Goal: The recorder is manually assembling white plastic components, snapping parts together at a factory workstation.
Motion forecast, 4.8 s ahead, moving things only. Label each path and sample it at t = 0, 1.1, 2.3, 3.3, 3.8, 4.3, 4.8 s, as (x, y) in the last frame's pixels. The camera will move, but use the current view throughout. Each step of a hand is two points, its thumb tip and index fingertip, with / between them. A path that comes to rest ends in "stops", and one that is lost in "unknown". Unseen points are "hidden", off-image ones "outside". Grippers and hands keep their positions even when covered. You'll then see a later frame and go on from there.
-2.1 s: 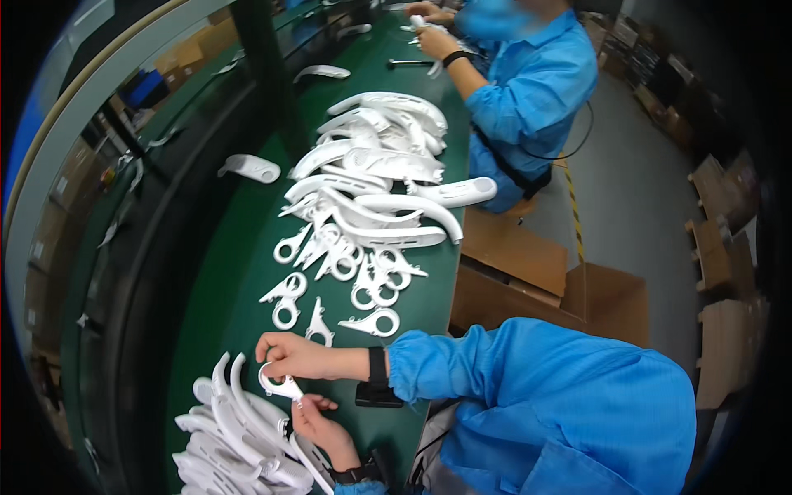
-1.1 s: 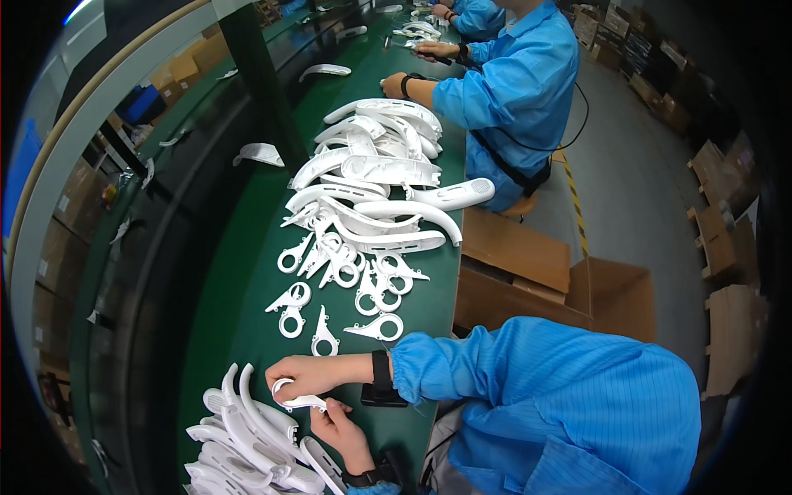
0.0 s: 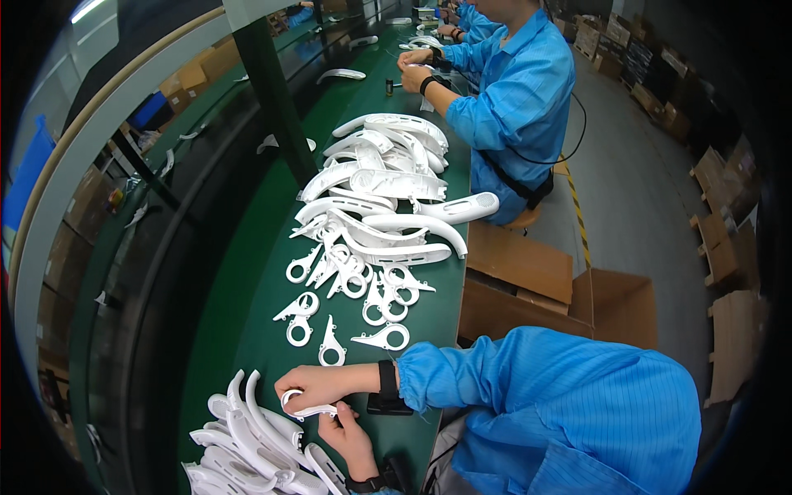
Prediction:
white plastic ring insert with pointed tail: (307, 407) (308, 407) (311, 381) (183, 353) (345, 352) (417, 385) (379, 403)
curved white plastic shell with grille: hidden hidden outside (193, 423) (276, 457) (371, 418) (363, 422)
left hand: (338, 402)/(346, 407) (339, 402)/(346, 406) (330, 397)/(344, 399) (351, 381)/(355, 385) (339, 394)/(323, 378) (362, 425)/(354, 402) (382, 419)/(380, 419)
right hand: (289, 411)/(294, 407) (290, 410)/(295, 406) (291, 370)/(305, 373) (209, 365)/(204, 357) (357, 381)/(358, 376) (435, 381)/(467, 369) (385, 382)/(396, 398)

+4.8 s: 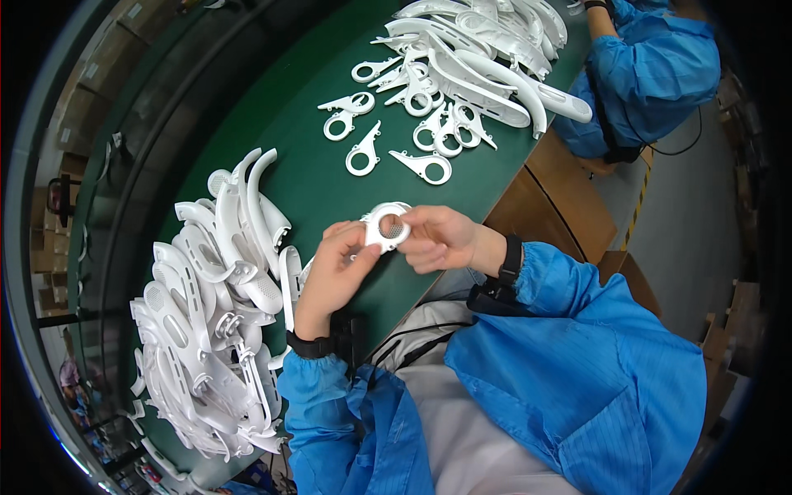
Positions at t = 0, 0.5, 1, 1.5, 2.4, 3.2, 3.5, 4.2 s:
curved white plastic shell with grille: (359, 238) (365, 234) (372, 242) (369, 248) (265, 59) stops
white plastic ring insert with pointed tail: (351, 104) (351, 104) (351, 104) (351, 104) (359, 96) (343, 138) (336, 155) (328, 159)
left hand: (378, 249)/(376, 249) (378, 239)/(367, 237) (389, 252)/(377, 249) (381, 241)/(366, 218) (396, 213)/(394, 214) (396, 209)/(390, 205) (397, 213)/(387, 203) (394, 278)/(394, 248)
right hand: (402, 208)/(405, 231) (397, 226)/(407, 214) (399, 237)/(382, 211) (383, 233)/(389, 218) (359, 105)/(356, 86) (346, 138)/(337, 141) (340, 154)/(331, 158) (328, 158)/(318, 158)

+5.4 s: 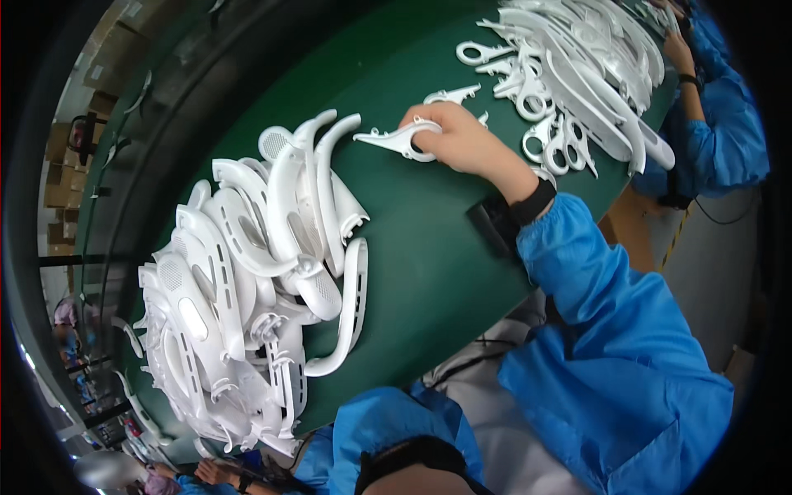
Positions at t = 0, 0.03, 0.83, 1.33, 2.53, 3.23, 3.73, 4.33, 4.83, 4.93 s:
white plastic ring insert with pointed tail: (403, 140) (402, 135) (402, 138) (405, 136) (401, 111) (342, 67) (566, 237) (512, 229) (499, 244) (498, 245)
curved white plastic shell with grille: hidden hidden hidden (233, 144) (233, 144) (285, 91) (454, 259) (448, 242) (431, 239) (430, 240)
left hand: (362, 471)/(400, 467) (359, 473)/(397, 468) outside/(278, 491) outside/(222, 490) (486, 205)/(483, 208) (498, 202)/(494, 203) (521, 243)/(513, 222) (460, 228)/(465, 206) (473, 263)/(460, 258) (472, 264)/(460, 259)
right hand: (418, 139)/(402, 138) (418, 140)/(402, 139) (417, 137)/(403, 140) (419, 134)/(405, 134) (418, 98)/(395, 82) (358, 57)/(333, 52) (553, 255)/(536, 252) (513, 224)/(519, 230) (496, 247)/(506, 247) (496, 255)/(503, 240)

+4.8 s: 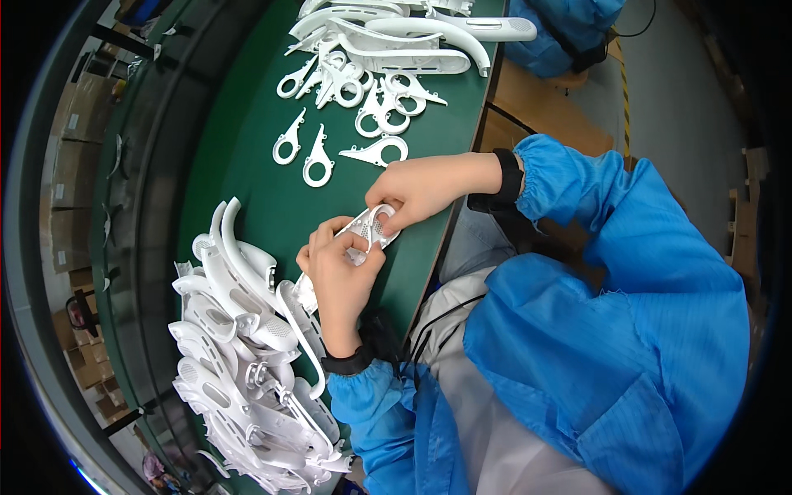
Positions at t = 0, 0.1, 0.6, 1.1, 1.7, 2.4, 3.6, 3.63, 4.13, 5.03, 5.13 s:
curved white plastic shell with grille: (346, 247) (348, 249) (350, 250) (362, 239) (280, 79) (190, 104) stops
white plastic ring insert with pointed tail: (318, 160) (318, 160) (318, 160) (318, 160) (318, 160) (318, 160) (316, 171) (319, 171) (376, 212) (380, 230) (382, 228)
curved white plastic shell with grille: hidden hidden hidden hidden (204, 217) (191, 200) (350, 232) (353, 233) (365, 248) (370, 255) (371, 253)
left hand: (376, 251)/(363, 253) (376, 251)/(363, 254) (370, 251)/(349, 225) (362, 242)/(343, 217) (377, 203)/(379, 205) (381, 198)/(382, 196) (341, 253)/(321, 227) (343, 250)/(322, 224) (372, 236)/(357, 232) (381, 247)/(364, 234) (381, 247)/(363, 232)
right hand: (385, 228)/(399, 220) (390, 233)/(393, 217) (390, 239)/(368, 213) (370, 231)/(374, 212) (264, 104)/(285, 99) (208, 177)/(207, 170) (336, 173)/(343, 169) (344, 177)/(353, 171) (383, 208)/(376, 190) (404, 229)/(372, 216) (402, 228)/(375, 215)

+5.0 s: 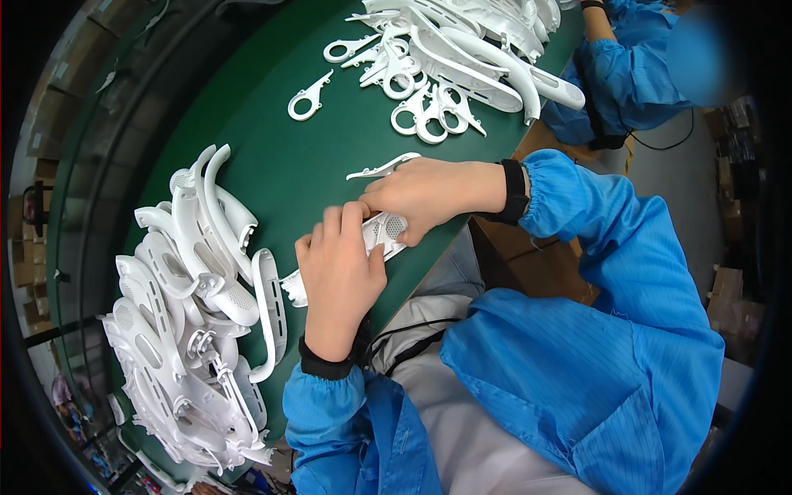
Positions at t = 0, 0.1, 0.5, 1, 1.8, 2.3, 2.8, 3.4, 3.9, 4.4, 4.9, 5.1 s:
white plastic ring insert with pointed tail: (381, 230) (382, 228) (393, 227) (390, 181) hidden hidden hidden hidden hidden hidden hidden hidden
curved white plastic shell with grille: (353, 250) (354, 249) (352, 263) (320, 202) (248, 86) outside stops
white plastic ring insert with pointed tail: (308, 99) (308, 99) (308, 99) (308, 99) (308, 99) (308, 99) (312, 115) (307, 87) (363, 7) (298, 111) (285, 141) (285, 145)
left hand: (376, 247)/(364, 229) (374, 247)/(362, 226) (387, 243)/(371, 209) (342, 214)/(323, 194) (378, 217)/(365, 193) (366, 216)/(360, 201) (340, 210)/(340, 210) (349, 214)/(350, 213) (383, 224)/(387, 205) (372, 205)/(364, 190) (388, 211)/(379, 176) (389, 213)/(380, 176)
right hand: (402, 237)/(375, 213) (400, 235)/(377, 213) (402, 229)/(406, 204) (403, 194)/(407, 176) (295, 83)/(303, 85) (315, 89)/(307, 51) (324, 133)/(321, 114) (296, 102)/(298, 99) (350, 7)/(354, 21) (288, 116)/(293, 118) (282, 152)/(287, 148) (283, 156)/(286, 151)

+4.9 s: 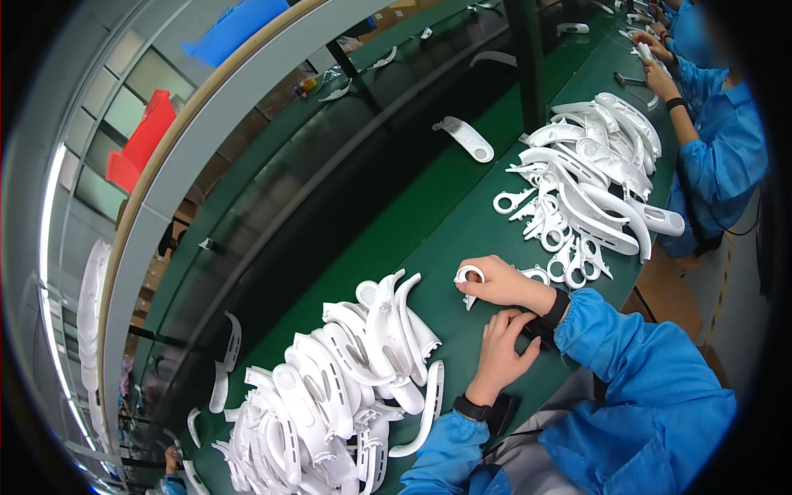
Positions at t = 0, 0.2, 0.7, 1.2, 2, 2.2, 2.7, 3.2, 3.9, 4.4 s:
white plastic ring insert with pointed tail: (470, 282) (469, 285) (469, 288) (469, 288) (469, 287) (469, 284) (475, 282) (485, 266) (328, 205) hidden
curved white plastic shell with side slots: (233, 342) (233, 342) (233, 342) (233, 342) (233, 342) (233, 342) (233, 342) (233, 342) (233, 342) (234, 320)
left hand: (535, 340)/(533, 313) (536, 341)/(534, 314) (537, 342)/(534, 314) (534, 341)/(523, 319) (531, 340)/(522, 319) (531, 340)/(525, 314) (534, 334)/(524, 318) (542, 329)/(529, 322) (550, 316)/(546, 310) (562, 316)/(558, 310)
right hand: (462, 287)/(464, 284) (462, 290)/(463, 286) (462, 292)/(463, 289) (462, 293)/(464, 290) (462, 291)/(465, 288) (461, 289)/(464, 286) (468, 286)/(470, 282) (476, 265)/(483, 265) (335, 208)/(336, 204) (327, 211)/(317, 201)

